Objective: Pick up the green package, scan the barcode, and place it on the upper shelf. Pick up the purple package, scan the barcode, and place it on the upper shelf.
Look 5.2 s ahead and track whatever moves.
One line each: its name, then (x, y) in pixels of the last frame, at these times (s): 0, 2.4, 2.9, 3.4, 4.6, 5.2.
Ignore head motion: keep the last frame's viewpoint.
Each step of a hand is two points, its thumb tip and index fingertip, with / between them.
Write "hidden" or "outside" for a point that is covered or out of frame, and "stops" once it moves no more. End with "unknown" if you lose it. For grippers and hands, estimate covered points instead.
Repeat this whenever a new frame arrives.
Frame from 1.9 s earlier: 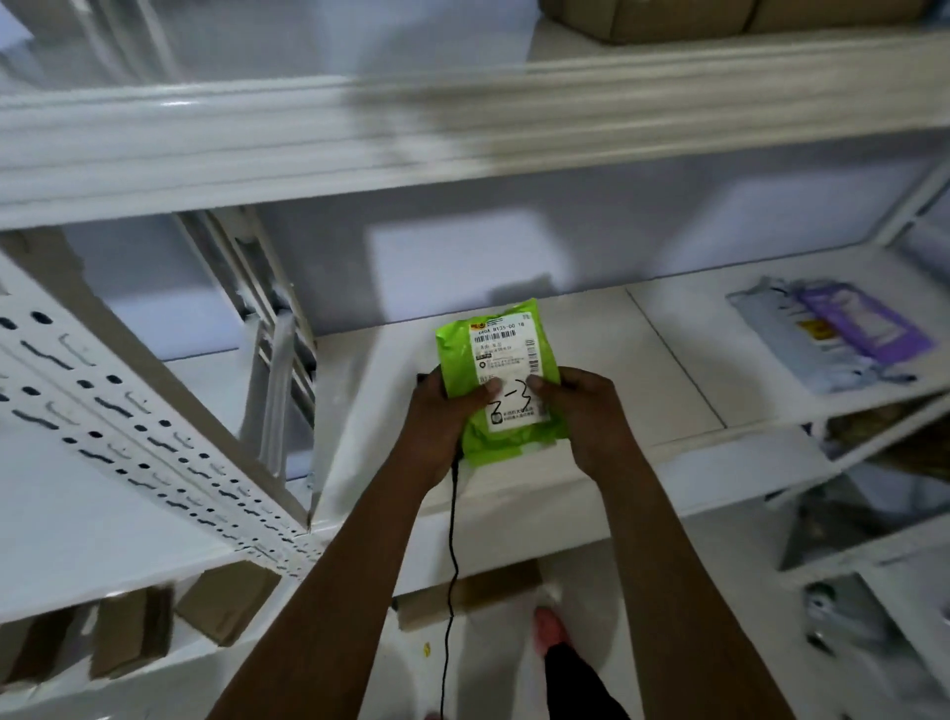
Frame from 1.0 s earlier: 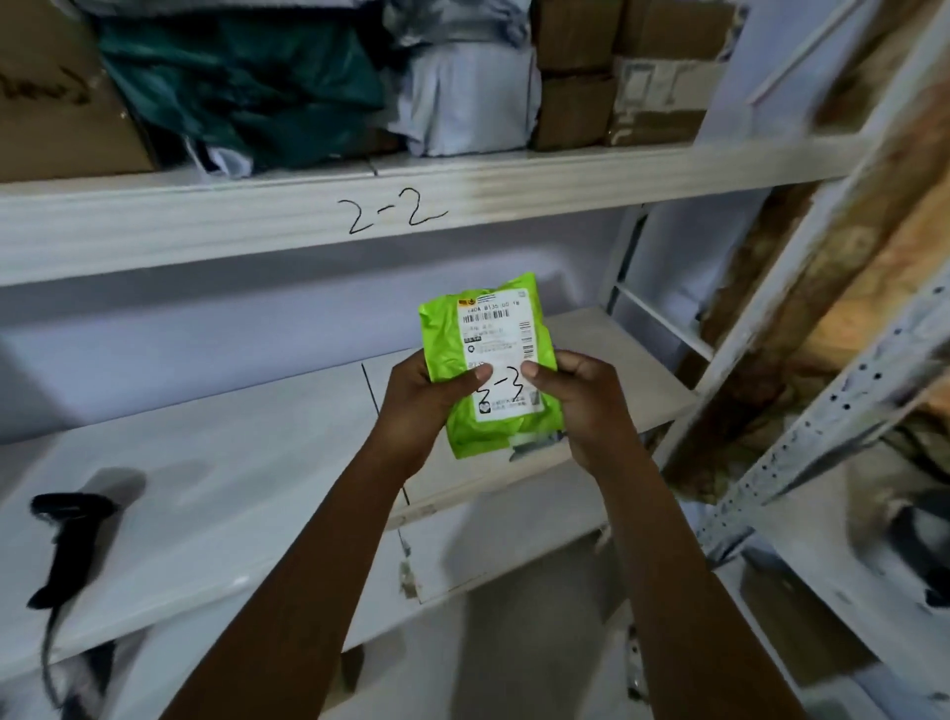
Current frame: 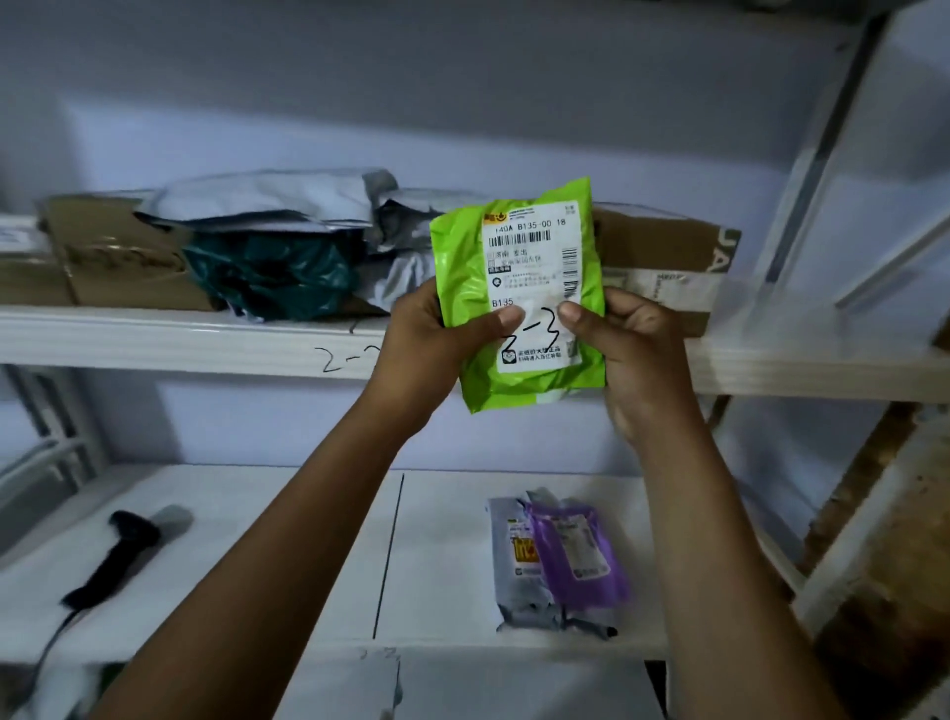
green plastic package: (520, 294) (435, 216) (437, 190) (437, 190) hidden hidden
purple plastic package: (576, 554) (576, 554) (576, 554) (576, 554) (555, 487) (363, 475)
left hand: (507, 320)/(504, 286) (435, 186)/(421, 200) (474, 211)/(440, 245) (535, 436)/(501, 464) (534, 508)/(532, 509) (348, 491)/(348, 470)
right hand: (559, 315)/(556, 292) (459, 185)/(447, 202) (519, 155)/(512, 192) (565, 443)/(580, 472) (591, 520)/(590, 510) (408, 512)/(407, 484)

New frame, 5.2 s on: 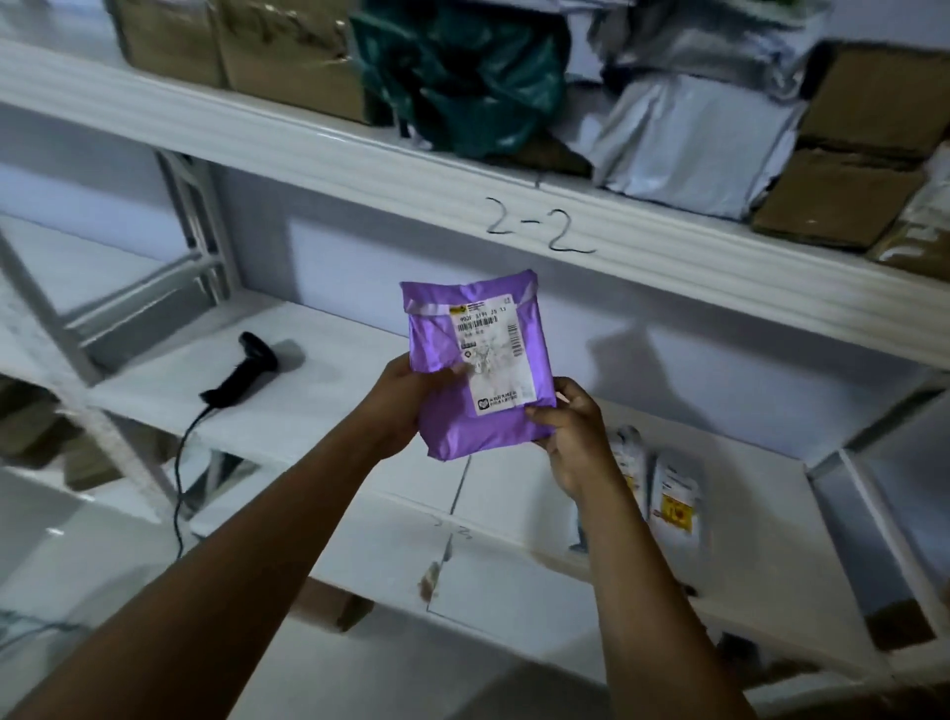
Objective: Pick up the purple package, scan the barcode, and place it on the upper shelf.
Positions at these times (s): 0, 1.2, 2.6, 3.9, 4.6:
purple plastic package: (479, 364) (88, 307) (60, 280) (105, 295) (128, 301)
black barcode scanner: (242, 371) (238, 365) (136, 316) (161, 321) (169, 321)
left hand: (467, 377)/(469, 354) (85, 319)/(80, 312) (70, 289)/(63, 275) (101, 297)/(112, 292) (124, 304)/(132, 300)
right hand: (522, 416)/(526, 387) (225, 359)/(252, 368) (120, 316)/(119, 316) (146, 321)/(146, 323) (155, 320)/(155, 321)

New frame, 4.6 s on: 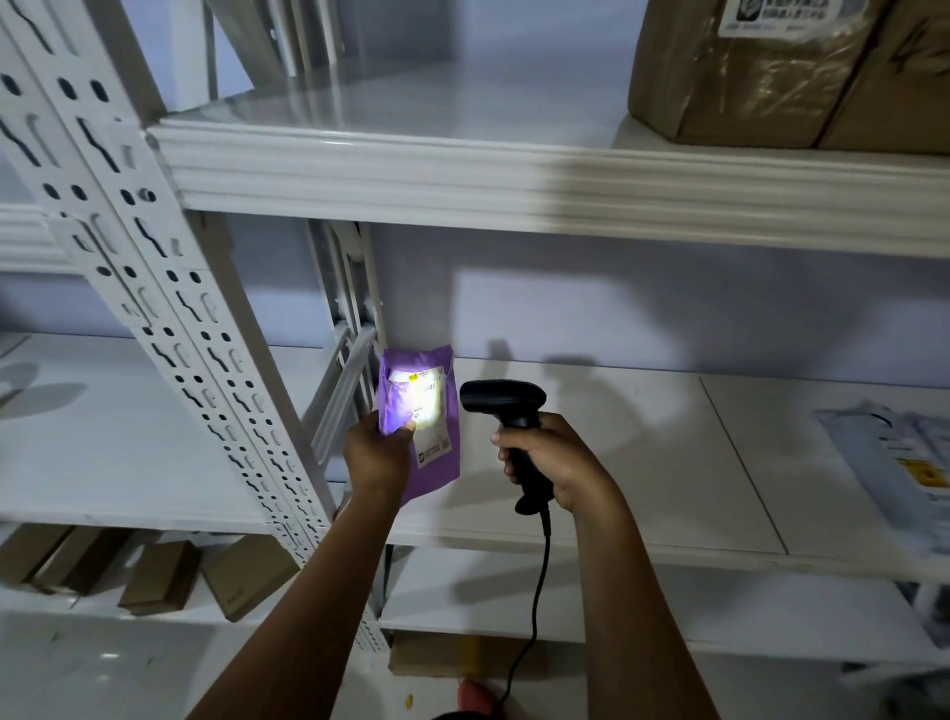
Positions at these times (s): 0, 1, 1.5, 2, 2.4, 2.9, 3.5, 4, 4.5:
purple plastic package: (420, 420) (409, 426) (412, 422) (416, 430) (430, 428) (474, 435) (603, 453) (918, 434) outside
black barcode scanner: (515, 436) (512, 432) (493, 451) (491, 452) (498, 455) hidden hidden (545, 474) (545, 474)
left hand: (408, 424)/(403, 414) (393, 428)/(394, 421) (399, 421)/(399, 418) (405, 428)/(404, 425) (419, 427)/(417, 420) (460, 437)/(458, 421) (584, 466)/(580, 438) (903, 465)/(873, 421) outside
right hand: (495, 439)/(497, 440) (495, 437)/(496, 435) (488, 467)/(487, 461) (490, 467)/(491, 454) (506, 461)/(522, 460) (516, 446)/(510, 438) (657, 478)/(660, 471) outside outside

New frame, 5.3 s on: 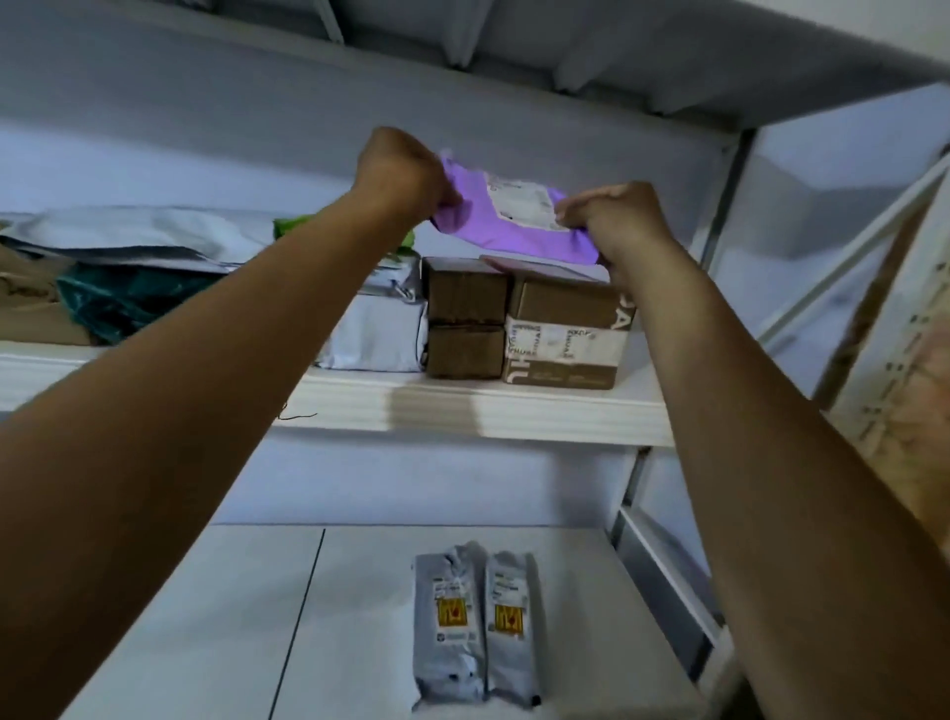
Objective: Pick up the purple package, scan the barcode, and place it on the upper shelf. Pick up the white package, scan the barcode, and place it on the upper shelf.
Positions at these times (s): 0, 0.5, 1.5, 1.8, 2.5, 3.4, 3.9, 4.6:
purple plastic package: (512, 214) (503, 261) (515, 284) (519, 281) hidden (508, 271) hidden hidden
white package with fragile sticker: (448, 624) (448, 624) (448, 624) (448, 624) (448, 624) (448, 624) (448, 624) (420, 612)
left hand: (449, 199)/(444, 187) (497, 224)/(488, 182) (506, 256)/(494, 261) (509, 259)/(485, 275) (518, 239)/(494, 267) (521, 425)/(506, 460) (435, 572)/(422, 585) (415, 630)/(418, 632)
right hand: (562, 226)/(554, 211) (533, 265)/(543, 261) (509, 253)/(502, 265) (517, 243)/(517, 266) (554, 244)/(563, 270) (548, 413)/(556, 448) (490, 567)/(489, 579) (438, 644)/(448, 626)

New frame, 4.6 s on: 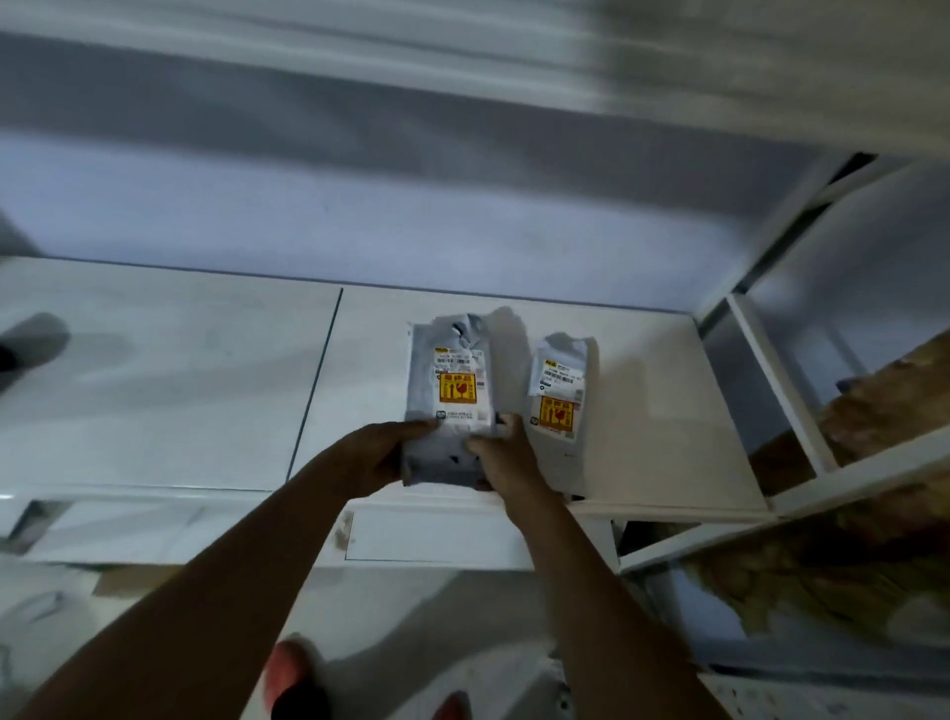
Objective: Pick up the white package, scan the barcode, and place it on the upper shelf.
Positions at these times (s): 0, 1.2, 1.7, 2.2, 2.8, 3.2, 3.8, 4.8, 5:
white package with fragile sticker: (450, 399) outside outside outside outside outside outside outside outside
black barcode scanner: (6, 358) (6, 358) outside outside outside outside outside outside outside
left hand: (439, 426)/(445, 423) outside outside outside outside outside outside outside outside
right hand: (467, 443)/(482, 421) outside outside outside outside outside outside outside outside

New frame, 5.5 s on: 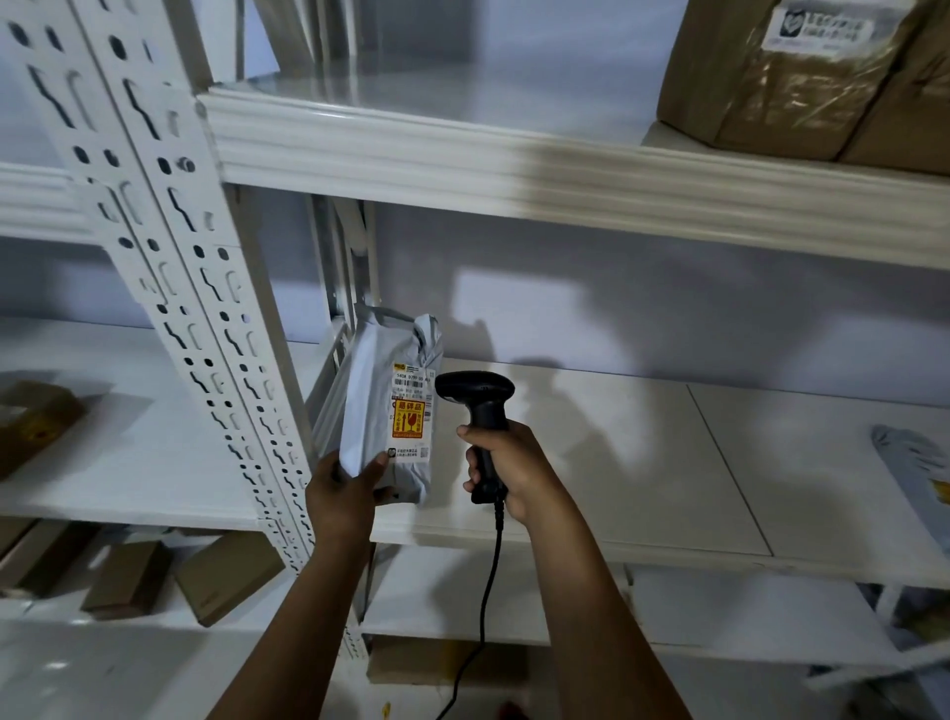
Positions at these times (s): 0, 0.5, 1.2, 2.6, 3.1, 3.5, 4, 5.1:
white package with fragile sticker: (392, 407) (390, 412) (391, 411) (518, 406) (561, 385) (626, 424) (840, 435) outside
black barcode scanner: (482, 429) (481, 428) (489, 430) (541, 453) (530, 445) (520, 438) stops
left hand: (384, 458)/(364, 450) (384, 461)/(363, 452) (386, 459)/(367, 452) (501, 437)/(492, 444) (536, 439)/(529, 429) (584, 495)/(578, 463) (807, 533)/(765, 472) outside
right hand: (459, 434)/(463, 436) (458, 431)/(461, 433) (469, 435)/(472, 436) (554, 442)/(546, 444) (572, 451)/(578, 402) (627, 515)/(642, 448) (851, 552)/(858, 462) outside

